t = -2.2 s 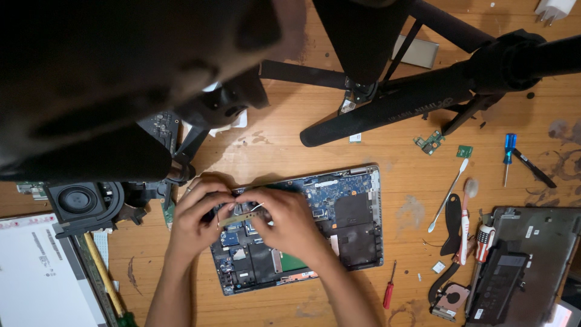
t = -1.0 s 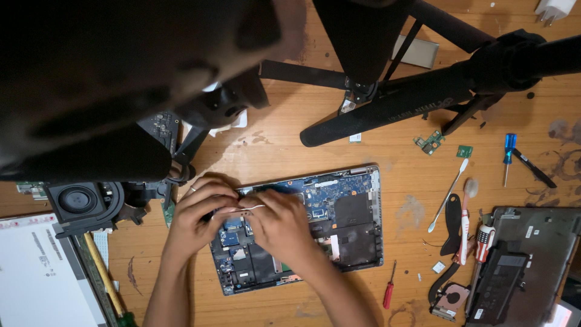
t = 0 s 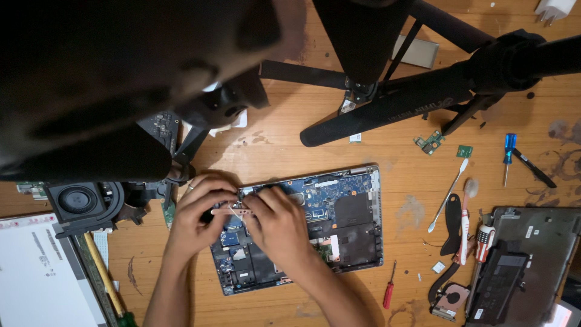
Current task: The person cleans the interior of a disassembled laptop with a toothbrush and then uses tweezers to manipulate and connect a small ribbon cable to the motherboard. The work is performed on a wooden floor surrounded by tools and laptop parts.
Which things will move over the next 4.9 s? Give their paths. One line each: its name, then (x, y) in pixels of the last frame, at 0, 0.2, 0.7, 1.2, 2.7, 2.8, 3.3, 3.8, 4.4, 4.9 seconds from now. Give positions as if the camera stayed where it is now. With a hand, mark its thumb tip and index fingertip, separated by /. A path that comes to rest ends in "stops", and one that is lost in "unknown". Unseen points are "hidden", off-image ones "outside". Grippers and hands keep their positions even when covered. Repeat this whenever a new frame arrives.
metal tweezers: (239, 212) (236, 216) (236, 225) (236, 229) (240, 242) (256, 236) (241, 234) (240, 234) (240, 227) (247, 211)
thin white laptop cable: (232, 209) (231, 213) (222, 212) (224, 214) (222, 213) (219, 214) (216, 214) (218, 211) (213, 223) (229, 221)
left hand: (231, 205)/(233, 197) (232, 209)/(232, 198) (235, 208)/(231, 199) (234, 208)/(227, 201) (234, 209)/(226, 203) (234, 209)/(228, 203) (232, 211)/(229, 203) (220, 214)/(220, 205) (216, 222)/(216, 215) (227, 231)/(226, 226)
right hand: (246, 210)/(248, 203) (246, 213)/(247, 204) (251, 219)/(248, 207) (246, 226)/(242, 215) (248, 235)/(237, 222) (258, 231)/(247, 217) (252, 231)/(243, 217) (259, 231)/(243, 216) (260, 223)/(236, 204) (251, 211)/(241, 197)

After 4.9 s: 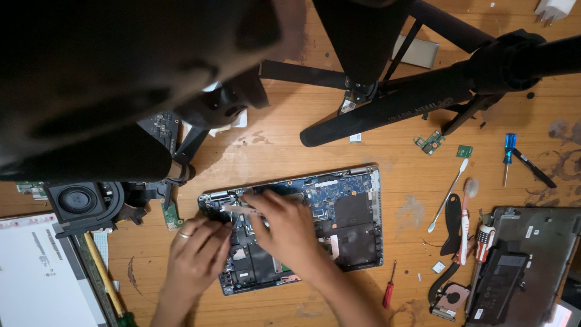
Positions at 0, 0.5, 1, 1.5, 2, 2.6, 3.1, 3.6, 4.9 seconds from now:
metal tweezers: (248, 211) (241, 205) (241, 204) (241, 204) (293, 201) (275, 231) (271, 234) (268, 244) (271, 242)
thin white laptop cable: (230, 221) (223, 220) (233, 220) (234, 227) (223, 231) (229, 213) (229, 213) (227, 222) (212, 223)
left hand: (228, 231)/(227, 226) (229, 223)/(221, 212) (236, 223)/(235, 216) (235, 222)/(233, 216) (232, 220)/(230, 214) (234, 223)/(231, 216) (233, 225)/(234, 212) (227, 236)/(235, 212) (222, 218)/(215, 208)
right hand: (252, 212)/(242, 197) (241, 207)/(246, 198) (240, 206)/(245, 196) (241, 207)/(248, 199) (266, 219)/(267, 210) (255, 222)/(254, 216) (254, 221)/(254, 219) (254, 228)/(253, 225) (252, 228)/(253, 221)

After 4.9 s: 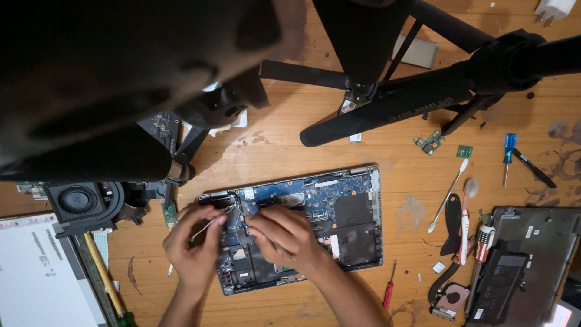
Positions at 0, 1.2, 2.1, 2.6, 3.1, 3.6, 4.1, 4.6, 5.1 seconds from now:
thin white laptop cable: (211, 223) (209, 219) (217, 223) (217, 225) (219, 223) (232, 231) (232, 236) (233, 232) (230, 217)
left hand: (221, 218)/(215, 208) (219, 212)/(218, 207) (236, 218)/(223, 204) (234, 216)/(220, 208) (228, 215)/(219, 208) (234, 222)/(234, 212) (232, 228)/(235, 212) (226, 227)/(227, 211) (229, 223)/(228, 218)

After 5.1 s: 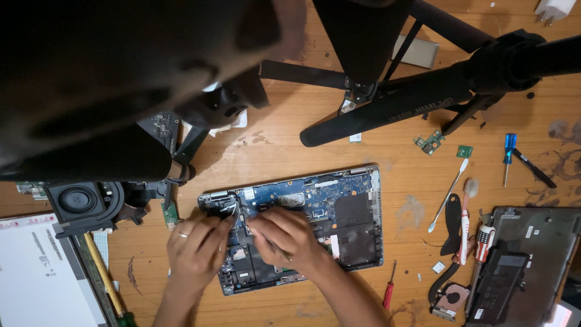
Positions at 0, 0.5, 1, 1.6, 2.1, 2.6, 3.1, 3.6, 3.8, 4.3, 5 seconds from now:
thin white laptop cable: (230, 217) (225, 232) (230, 234) (220, 224) (220, 224) (219, 223) (221, 218) (226, 217) (227, 210) (223, 209) (220, 208)
left hand: (229, 223)/(228, 218) (225, 227)/(233, 214) (228, 225)/(231, 213) (197, 227)/(198, 223) (206, 233)/(203, 233) (217, 236)/(207, 232) (215, 227)/(208, 227) (225, 229)/(222, 220) (231, 231)/(233, 224) (211, 206)/(210, 200) (217, 203)/(216, 200)

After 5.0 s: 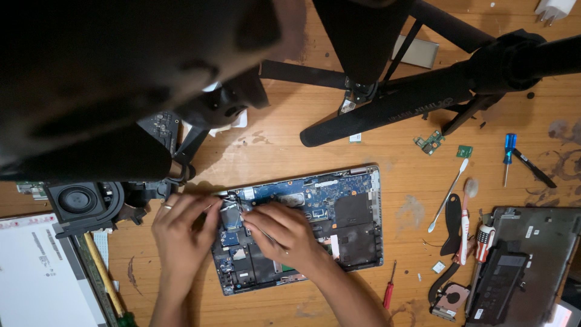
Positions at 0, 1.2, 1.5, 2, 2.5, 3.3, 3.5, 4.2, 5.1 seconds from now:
metal tweezers: (266, 236) (268, 233) (265, 233) (267, 231) (268, 231) (256, 240) (238, 206) (233, 196) (220, 201)
left hand: (217, 203)/(215, 200) (218, 209)/(217, 205) (218, 209)/(216, 204) (219, 208)/(216, 205) (222, 204)/(216, 201) (219, 205)/(217, 201) (220, 204)/(217, 200) (217, 208)/(217, 199) (210, 216)/(212, 212)
right hand: (248, 224)/(247, 218) (246, 224)/(245, 215) (244, 227)/(242, 214) (248, 224)/(245, 212) (247, 225)/(245, 213) (263, 230)/(260, 230) (244, 208)/(248, 202) (234, 202)/(240, 192) (246, 202)/(242, 200)

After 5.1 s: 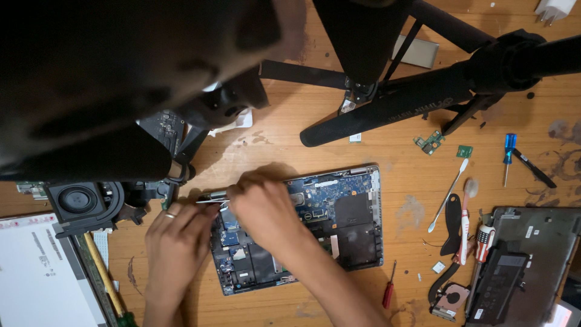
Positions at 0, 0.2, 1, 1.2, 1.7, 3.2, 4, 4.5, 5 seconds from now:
metal tweezers: (221, 201) (217, 208) (212, 209) (211, 211) (208, 216) (210, 211) (257, 217) (250, 211) (249, 213)
left hand: (211, 216)/(212, 212) (209, 220)/(208, 215) (212, 219)/(212, 213) (213, 226)/(212, 218) (210, 230)/(209, 223) (214, 216)/(211, 211) (212, 215)/(211, 208) (210, 218)/(211, 208) (209, 220)/(210, 209)
right hand: (247, 202)/(242, 200) (245, 202)/(239, 193) (233, 200)/(228, 192) (236, 200)/(231, 195) (234, 203)/(228, 197) (232, 199)/(226, 194) (236, 226)/(241, 213) (235, 218)/(240, 205) (231, 221)/(240, 209)

